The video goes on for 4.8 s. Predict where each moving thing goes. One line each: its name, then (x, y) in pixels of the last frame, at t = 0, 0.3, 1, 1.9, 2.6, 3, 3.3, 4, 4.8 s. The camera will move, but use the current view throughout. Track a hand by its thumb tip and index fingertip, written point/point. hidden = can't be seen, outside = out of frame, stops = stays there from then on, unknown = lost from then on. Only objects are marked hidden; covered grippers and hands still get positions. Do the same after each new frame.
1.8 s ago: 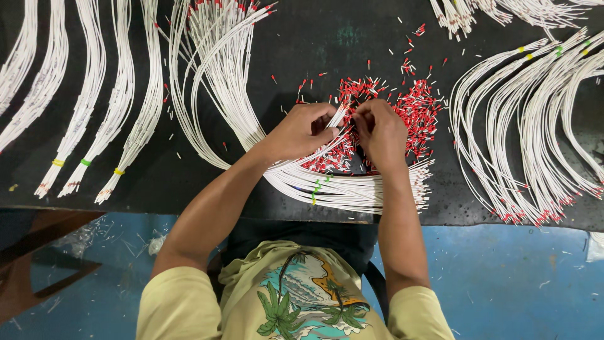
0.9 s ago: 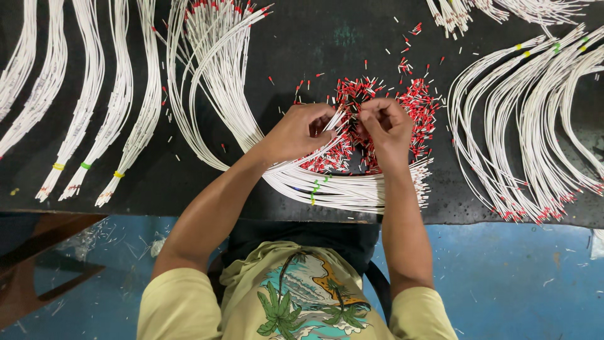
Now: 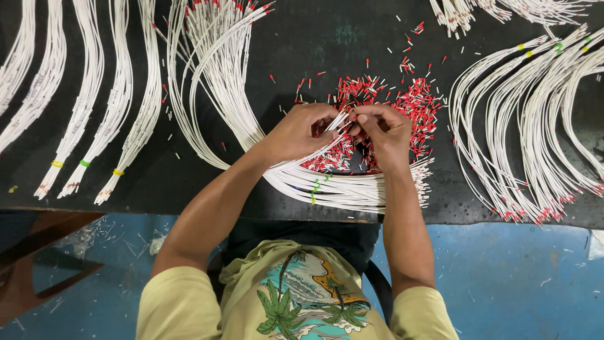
right hand: (361, 114)/(358, 110) (361, 115)/(361, 111) (361, 116)/(367, 115) (357, 121)/(357, 117) (360, 116)/(362, 116) (373, 108)/(374, 109) (370, 109)/(373, 106) (369, 111)/(370, 107) (365, 120)/(371, 116)

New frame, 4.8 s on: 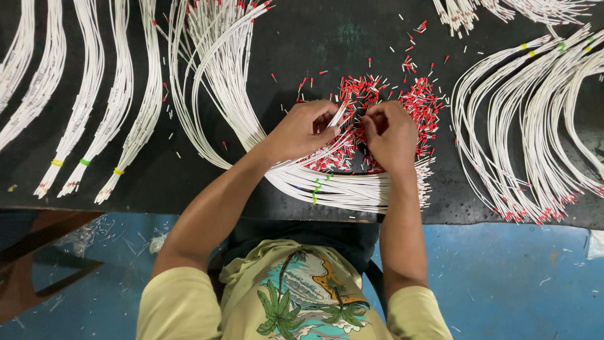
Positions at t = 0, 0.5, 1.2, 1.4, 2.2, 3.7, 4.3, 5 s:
right hand: (366, 118)/(372, 114) (370, 107)/(374, 107) (365, 108)/(366, 103) (366, 108)/(367, 103) (367, 112)/(367, 105) (367, 108)/(367, 102) (370, 110)/(369, 105) (363, 111)/(370, 111)

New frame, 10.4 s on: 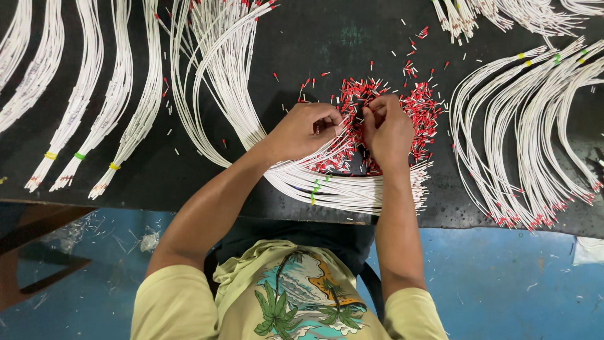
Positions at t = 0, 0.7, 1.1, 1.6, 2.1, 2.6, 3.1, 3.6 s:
left hand: (341, 130)/(338, 126) (342, 131)/(339, 126) (341, 133)/(339, 127) (345, 133)/(344, 128) (345, 134)/(345, 129) (344, 134)/(342, 129) (321, 170)/(308, 148) (308, 162)/(306, 147)
right hand: (365, 109)/(374, 106) (364, 107)/(370, 107) (366, 110)/(369, 108) (367, 111)/(367, 109) (368, 113)/(367, 108) (358, 120)/(359, 117) (352, 122)/(354, 119) (366, 118)/(367, 116)

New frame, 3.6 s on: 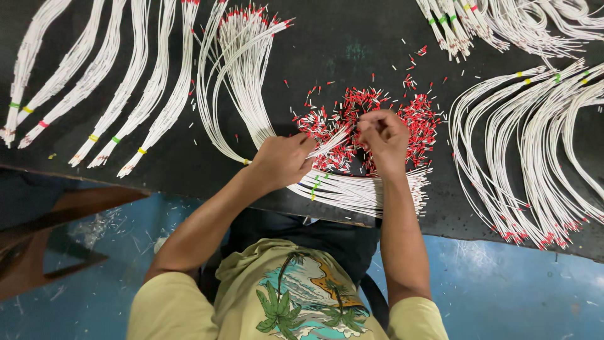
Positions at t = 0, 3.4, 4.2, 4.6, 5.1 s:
right hand: (365, 121)/(366, 120) (350, 134)/(349, 123) (357, 128)/(356, 120) (352, 165)/(351, 158) (356, 194)/(361, 188)

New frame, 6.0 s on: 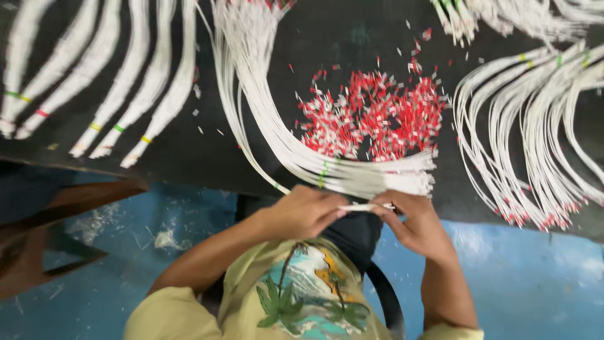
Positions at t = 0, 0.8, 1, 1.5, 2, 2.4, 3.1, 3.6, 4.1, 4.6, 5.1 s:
white wire bundle with red tips and green tape: (242, 144) (241, 144) (240, 142) (240, 141) (240, 144) (239, 142) (252, 151) (252, 151) (253, 150) (265, 159) (280, 162)
left hand: (343, 217)/(347, 209) (349, 236)/(348, 229) (347, 236)/(347, 231) (345, 239)/(343, 232) (344, 240)/(342, 234) (344, 239)/(342, 234) (351, 236)/(351, 231) (348, 236)/(347, 232) (342, 241)/(342, 235) (348, 258)/(346, 253) (354, 267)/(348, 263)
right hand: (374, 214)/(373, 200) (363, 234)/(370, 229) (357, 238)/(369, 233) (354, 240)/(368, 237) (354, 245)/(367, 237) (354, 242)/(368, 237) (369, 230)/(374, 227) (365, 233)/(373, 229) (364, 233)/(362, 229) (375, 248)/(382, 245) (393, 256)/(399, 250)

